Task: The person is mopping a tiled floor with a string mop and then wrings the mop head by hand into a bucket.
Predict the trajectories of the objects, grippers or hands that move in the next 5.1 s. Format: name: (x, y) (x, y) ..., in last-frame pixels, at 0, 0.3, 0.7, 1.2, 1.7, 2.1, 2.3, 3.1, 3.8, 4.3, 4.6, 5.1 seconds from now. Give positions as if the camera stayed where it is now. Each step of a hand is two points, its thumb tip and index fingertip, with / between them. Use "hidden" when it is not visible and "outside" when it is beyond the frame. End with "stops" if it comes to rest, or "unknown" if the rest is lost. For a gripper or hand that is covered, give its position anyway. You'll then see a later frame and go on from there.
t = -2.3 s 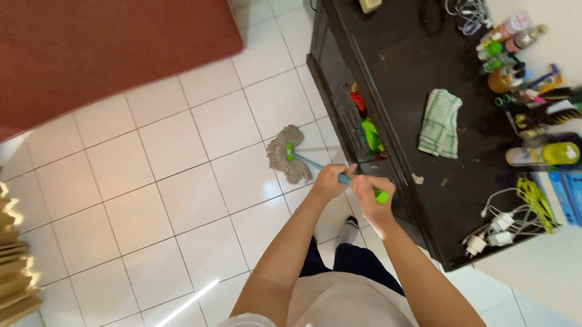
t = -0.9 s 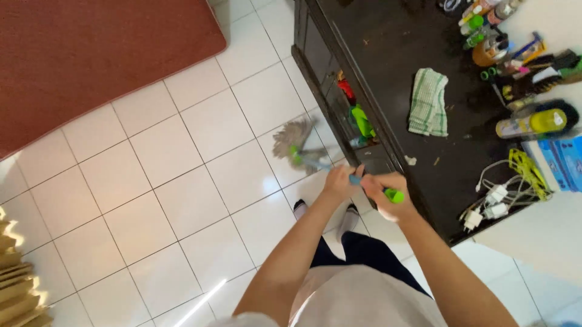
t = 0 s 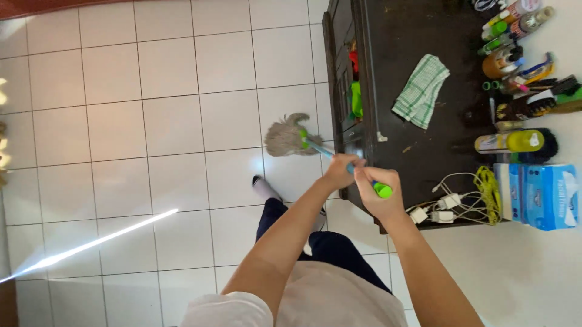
string mop with blue handle: (320, 150) (335, 165) (278, 204) (218, 236) (313, 236) (312, 251) (282, 267) (320, 309) outside outside outside outside
left hand: (364, 164)/(355, 170) (367, 183)/(360, 185) (315, 201)/(311, 216) (261, 228)/(255, 237) (349, 236)/(337, 247) (336, 258)/(331, 262) (318, 269)/(310, 272) (358, 300)/(346, 310) outside outside outside outside
right hand: (357, 172)/(372, 194) (357, 196)/(377, 219) (298, 239)/(321, 261) (243, 279)/(260, 291) (326, 283)/(340, 312) (311, 312)/outside outside outside outside outside outside outside

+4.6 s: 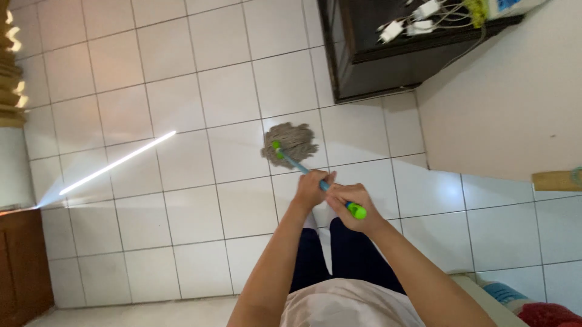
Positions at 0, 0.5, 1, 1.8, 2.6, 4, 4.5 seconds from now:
string mop with blue handle: (297, 165) (250, 185) (412, 151) (444, 151) (319, 185) (499, 177) (357, 194)
left hand: (335, 177)/(326, 186) (292, 187)/(284, 195) (450, 167)/(429, 174) (467, 169)/(447, 181) (352, 182)/(349, 194) (516, 205)/(495, 213) (389, 196)/(377, 207)
right hand: (326, 195)/(350, 213) (286, 205)/(302, 216) (474, 181)/(497, 207) (510, 188)/(535, 219) (374, 201)/(393, 217) (576, 224)/outside (403, 230)/(429, 252)

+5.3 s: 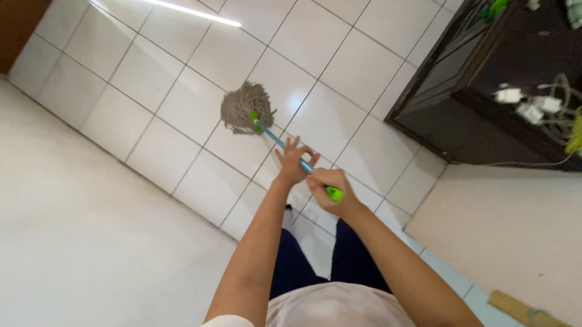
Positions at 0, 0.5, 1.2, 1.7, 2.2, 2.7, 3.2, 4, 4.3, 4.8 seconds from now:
string mop with blue handle: (274, 137) (373, 132) (255, 248) (267, 259) (370, 140) (369, 141) (316, 290) (419, 221) (419, 232) outside
left hand: (319, 156)/(310, 157) (408, 143)/(394, 158) (296, 221)/(300, 234) (310, 225)/(307, 243) (401, 138)/(391, 155) (398, 142)/(395, 158) (342, 250)/(347, 264) (449, 209)/(431, 222) (429, 221)/(424, 233) (371, 290)/(371, 305)
right hand: (306, 178)/(325, 195) (403, 165)/(430, 185) (286, 275)/(313, 276) (308, 275)/(329, 279) (408, 182)/(434, 192) (418, 190)/(450, 200) (368, 315)/(396, 313) (461, 278)/(489, 294) (445, 312)/(476, 323) outside

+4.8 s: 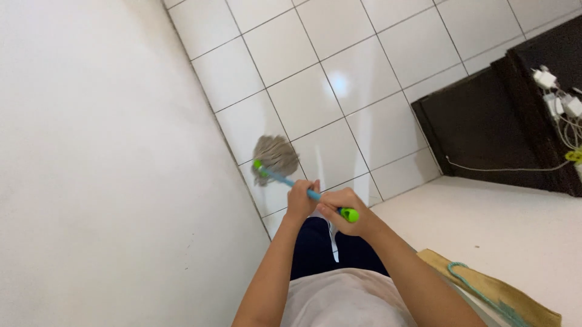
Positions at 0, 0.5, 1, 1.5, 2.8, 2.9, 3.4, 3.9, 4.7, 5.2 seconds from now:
string mop with blue handle: (281, 179) (336, 180) (441, 158) (396, 182) (417, 229) (408, 236) (328, 311) outside outside outside
left hand: (318, 183)/(310, 195) (383, 186)/(364, 193) (449, 184)/(437, 186) (417, 202)/(407, 210) (434, 235)/(422, 241) (426, 243)/(416, 248) (359, 289)/(351, 299) (363, 323)/outside outside outside
right hand: (316, 205)/(340, 217) (399, 197)/(413, 220) (435, 200)/(448, 222) (417, 241)/(439, 269) (438, 289)/(452, 316) (428, 304)/outside outside outside outside outside

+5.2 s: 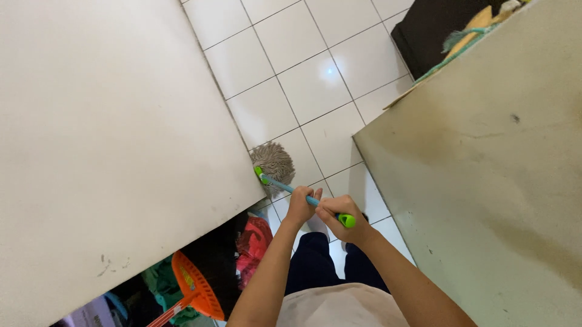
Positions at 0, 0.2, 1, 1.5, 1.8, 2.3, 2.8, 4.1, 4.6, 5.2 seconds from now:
string mop with blue handle: (283, 186) (305, 181) (360, 177) (288, 205) (285, 201) (260, 230) outside outside outside outside
left hand: (321, 190)/(310, 203) (348, 189)/(331, 201) (388, 193)/(374, 199) (318, 205)/(318, 205) (297, 194)/(299, 189) (226, 220)/(240, 230) outside outside outside outside
right hand: (314, 206)/(338, 222) (346, 203)/(367, 223) (399, 209)/(419, 235) (320, 216)/(337, 232) (290, 235)/(289, 219) (311, 207)/(306, 206) (311, 267)/(305, 256) outside outside outside

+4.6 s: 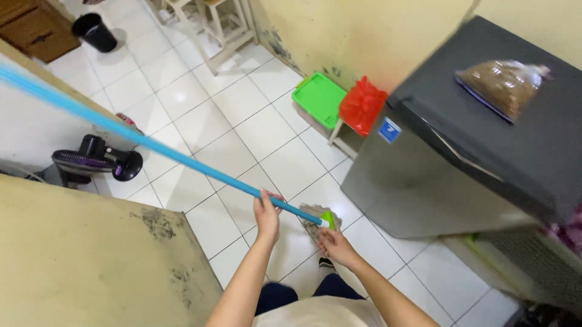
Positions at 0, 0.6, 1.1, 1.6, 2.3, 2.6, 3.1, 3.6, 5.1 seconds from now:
string mop with blue handle: (209, 172) (156, 149) (169, 114) (164, 26) outside outside outside outside (94, 23)
left hand: (261, 188)/(272, 194) (198, 117)/(210, 122) (199, 47)/(201, 50) (156, 22)/(160, 31) outside outside outside outside (93, 19)/(97, 25)
right hand: (321, 237)/(316, 234) (257, 128)/(256, 136) (212, 67)/(218, 76) (163, 21)/(171, 33) outside outside outside outside (79, 5)/(84, 10)

